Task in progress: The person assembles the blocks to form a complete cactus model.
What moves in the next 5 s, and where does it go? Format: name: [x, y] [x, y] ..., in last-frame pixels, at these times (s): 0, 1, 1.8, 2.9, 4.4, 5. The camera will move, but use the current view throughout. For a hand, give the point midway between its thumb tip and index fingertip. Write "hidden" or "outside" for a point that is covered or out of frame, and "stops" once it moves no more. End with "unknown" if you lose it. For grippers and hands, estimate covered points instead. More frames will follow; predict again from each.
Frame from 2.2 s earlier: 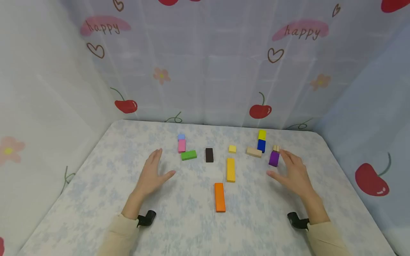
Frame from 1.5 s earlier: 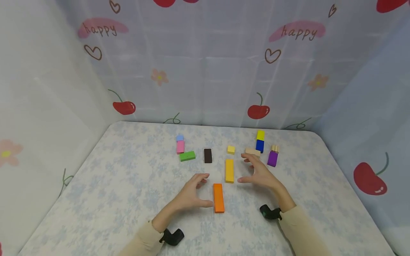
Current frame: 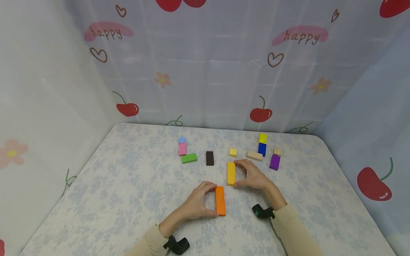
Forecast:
long orange block: [220, 201] [222, 212] stops
long golden yellow block: [231, 174] [222, 180] stops
left hand: [221, 200] [222, 211] [223, 210] [222, 209] [223, 198] [224, 201]
right hand: [234, 173] [225, 179] [224, 180] [224, 181] [229, 170] [238, 152]

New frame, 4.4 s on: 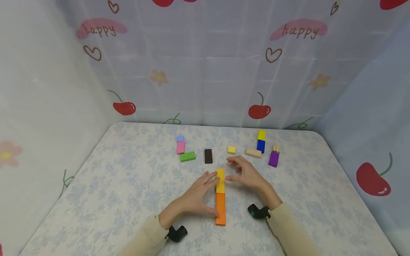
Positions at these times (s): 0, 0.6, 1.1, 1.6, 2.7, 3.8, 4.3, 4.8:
small pale yellow cube: [232, 149] [232, 149] [232, 149] [231, 149] [229, 153] [220, 165] stops
right hand: [228, 168] [237, 150] [237, 149] [236, 149] [234, 152] [224, 164] stops

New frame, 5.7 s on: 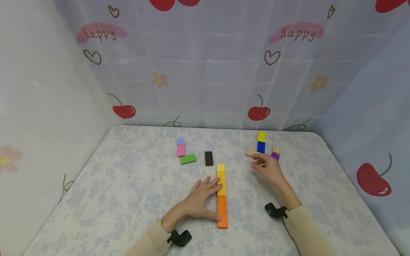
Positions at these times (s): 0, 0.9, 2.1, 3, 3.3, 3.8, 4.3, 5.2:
natural wood block: [251, 153] [254, 154] [253, 154] [249, 158] [242, 167] [237, 174] [235, 177] [233, 178]
right hand: [254, 160] [261, 155] [260, 156] [257, 160] [251, 167] [246, 175] [243, 178] [241, 179]

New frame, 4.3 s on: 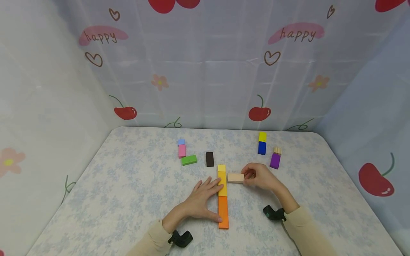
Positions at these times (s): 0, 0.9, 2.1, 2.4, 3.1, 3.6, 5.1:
dark blue block: [262, 148] [262, 148] [262, 148] [262, 148] [262, 148] [262, 148] [247, 153]
right hand: [244, 179] [242, 180] [249, 167] [258, 151] [266, 142] [265, 145] [252, 152]

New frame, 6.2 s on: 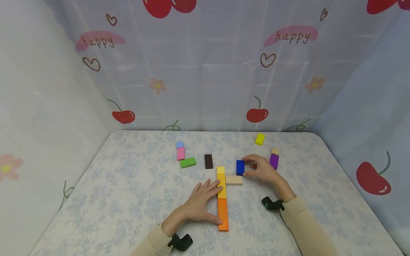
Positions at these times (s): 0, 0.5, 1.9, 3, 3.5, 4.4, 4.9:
right hand: [244, 167] [242, 168] [242, 169] [262, 134] [265, 134] [264, 138] [264, 139]

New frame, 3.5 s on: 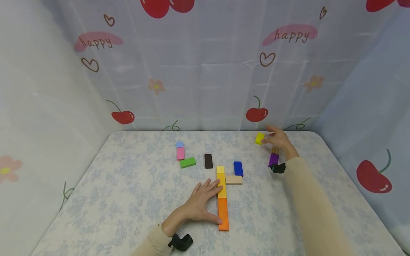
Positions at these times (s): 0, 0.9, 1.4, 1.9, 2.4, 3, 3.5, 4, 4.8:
short bright yellow block: [259, 139] [259, 138] [259, 139] [255, 135] [246, 139] [238, 148] [237, 153] stops
right hand: [265, 133] [264, 138] [264, 139] [260, 135] [250, 139] [242, 147] [241, 152] stops

